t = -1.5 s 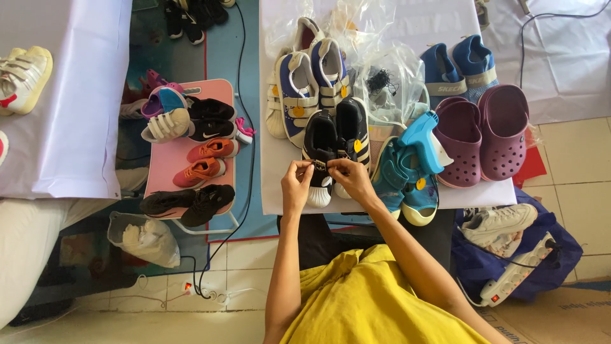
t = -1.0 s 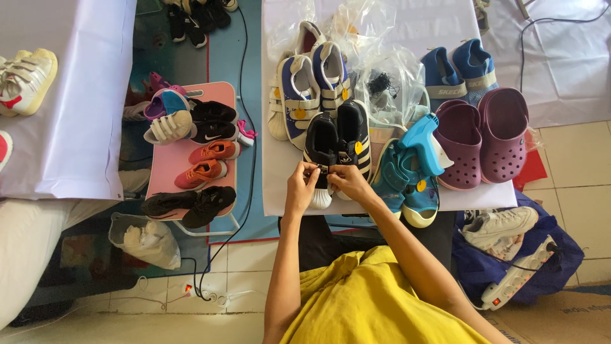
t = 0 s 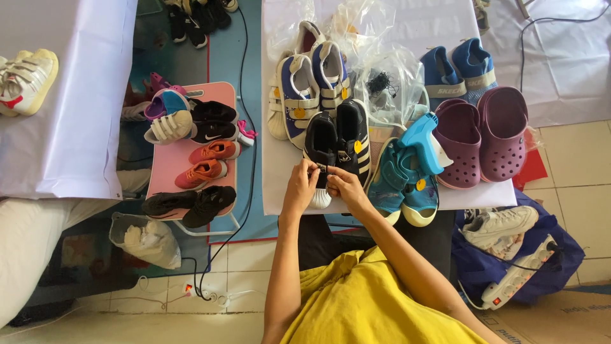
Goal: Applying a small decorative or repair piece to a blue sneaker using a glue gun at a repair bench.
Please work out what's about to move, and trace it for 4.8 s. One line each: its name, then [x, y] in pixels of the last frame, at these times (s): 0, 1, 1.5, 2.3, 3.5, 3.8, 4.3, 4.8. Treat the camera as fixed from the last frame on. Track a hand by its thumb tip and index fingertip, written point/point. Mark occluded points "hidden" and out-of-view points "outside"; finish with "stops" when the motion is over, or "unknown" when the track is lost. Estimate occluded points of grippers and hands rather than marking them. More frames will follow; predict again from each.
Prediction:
left hand: [319, 169]/[315, 169] [304, 178]/[302, 178] [313, 186]/[313, 182] [325, 202]/[317, 195] [315, 187]/[316, 184] [323, 189]/[326, 189] [319, 186]/[316, 177] [323, 185]/[315, 176]
right hand: [329, 177]/[323, 165] [337, 178]/[331, 164] [321, 192]/[321, 180] [330, 190]/[330, 187] [339, 180]/[339, 173] [339, 181]/[337, 176] [332, 183]/[333, 172] [329, 184]/[330, 173]

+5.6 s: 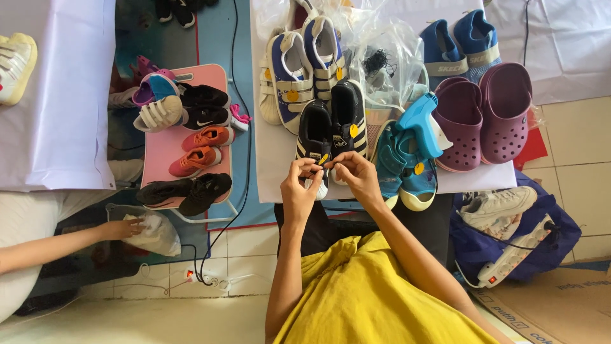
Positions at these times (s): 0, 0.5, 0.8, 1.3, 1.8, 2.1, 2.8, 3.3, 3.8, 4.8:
left hand: [321, 171]/[313, 163] [326, 167]/[319, 158] [329, 166]/[321, 157] [331, 167]/[322, 158] [333, 168]/[323, 159] [338, 168]/[327, 158] [336, 175]/[330, 167] [337, 173]/[331, 167] [337, 172]/[331, 166] [336, 173]/[334, 172]

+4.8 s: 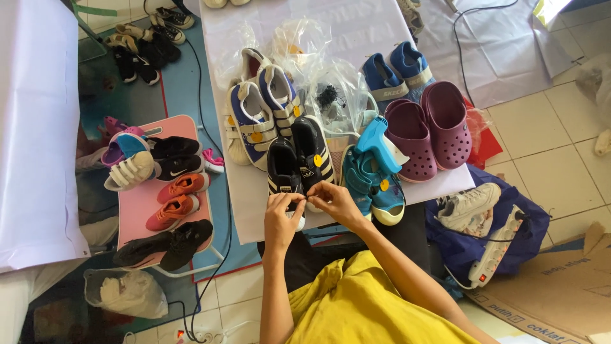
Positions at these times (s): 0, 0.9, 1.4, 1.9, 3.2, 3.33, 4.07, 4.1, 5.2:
round yellow tag with black loop: hidden [295, 189] [295, 190] [294, 189] [294, 189] [296, 192] [288, 193] [289, 193] [301, 200]
left hand: [305, 202]/[304, 201] [305, 198]/[304, 200] [306, 199]/[303, 201] [304, 199]/[304, 201] [306, 203]/[302, 204] [303, 203]/[299, 205] [300, 217]/[295, 218] [300, 217]/[295, 218] [287, 170]/[282, 173]
right hand: [309, 200]/[307, 195] [308, 199]/[308, 195] [309, 199]/[308, 196] [308, 200]/[307, 196] [309, 201]/[306, 198] [310, 196]/[307, 192] [295, 188]/[294, 188] [294, 188]/[294, 188] [305, 200]/[302, 191]

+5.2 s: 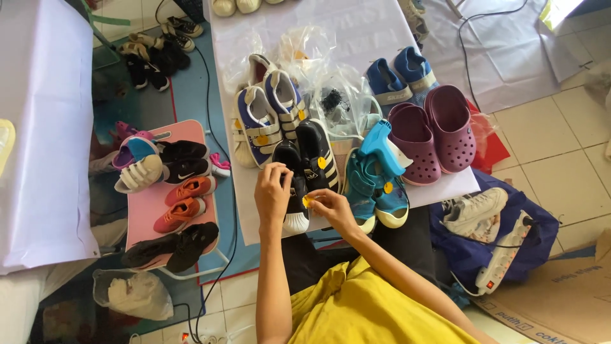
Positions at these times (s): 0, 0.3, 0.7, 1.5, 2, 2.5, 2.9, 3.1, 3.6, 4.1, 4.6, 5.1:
black sneaker with white stripes: [291, 187] [290, 187] [292, 187] [287, 184] [256, 187] [251, 184] [251, 186] [255, 190] [286, 194] stops
black sneaker with white stripes: [318, 163] [318, 163] [318, 163] [317, 164] [282, 162] [278, 162] [280, 162] [282, 164] [312, 168] stops
round yellow tag with black loop: [305, 202] [299, 205] [295, 193] hidden hidden hidden hidden hidden hidden [285, 198] stops
left hand: [292, 172]/[287, 175] [293, 170]/[287, 172] [291, 165]/[287, 165] [324, 175]/[310, 159] [290, 176]/[275, 167] [284, 179]/[267, 163] [282, 177]/[273, 166] [286, 178]/[277, 170] [317, 178]/[307, 164] [282, 195]/[276, 183] [286, 205]/[279, 188] [269, 199]/[278, 186]
right hand: [309, 202]/[307, 193] [304, 209]/[299, 198] [326, 214]/[316, 208] [364, 196]/[368, 188] stops

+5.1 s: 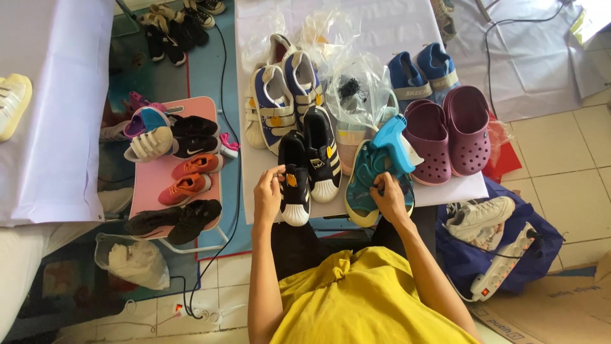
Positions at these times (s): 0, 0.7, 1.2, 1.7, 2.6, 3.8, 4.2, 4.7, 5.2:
black sneaker with white stripes: [294, 178] [294, 179] [294, 178] [296, 179] [296, 178] [299, 178] [299, 178] [297, 180] [271, 183]
black sneaker with white stripes: [322, 154] [322, 154] [322, 154] [322, 154] [322, 154] [323, 148] [328, 150] [323, 152] [294, 152]
left hand: [275, 179]/[286, 167] [277, 170]/[293, 159] [284, 168]/[288, 165] [280, 172]/[296, 166] [277, 176]/[288, 172] [352, 152]/[350, 130] [335, 154]/[318, 129] [329, 162]/[315, 149] [297, 156]/[285, 151]

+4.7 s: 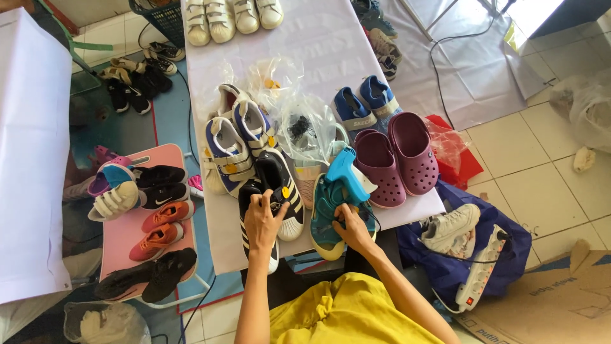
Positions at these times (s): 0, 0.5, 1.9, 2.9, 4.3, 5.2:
black sneaker with white stripes: [257, 226] [232, 233] [227, 227] stops
black sneaker with white stripes: [280, 194] [251, 198] stops
clear plastic bag of black fasteners: [306, 129] [306, 129] [301, 109] [302, 125] stops
blue tagging gun: [347, 173] [347, 173] [347, 173] [347, 173] [383, 127] [387, 134]
left hand: [287, 203]/[271, 192] [254, 202]/[241, 199] [285, 133]/[284, 129] [299, 166]/[263, 152] [338, 155]/[329, 142] [340, 155]/[328, 141]
right hand: [334, 223]/[337, 215] [334, 224]/[338, 215] [333, 221]/[335, 216] [566, 242]/[604, 237] [380, 150]/[386, 125] [322, 223]/[313, 194]

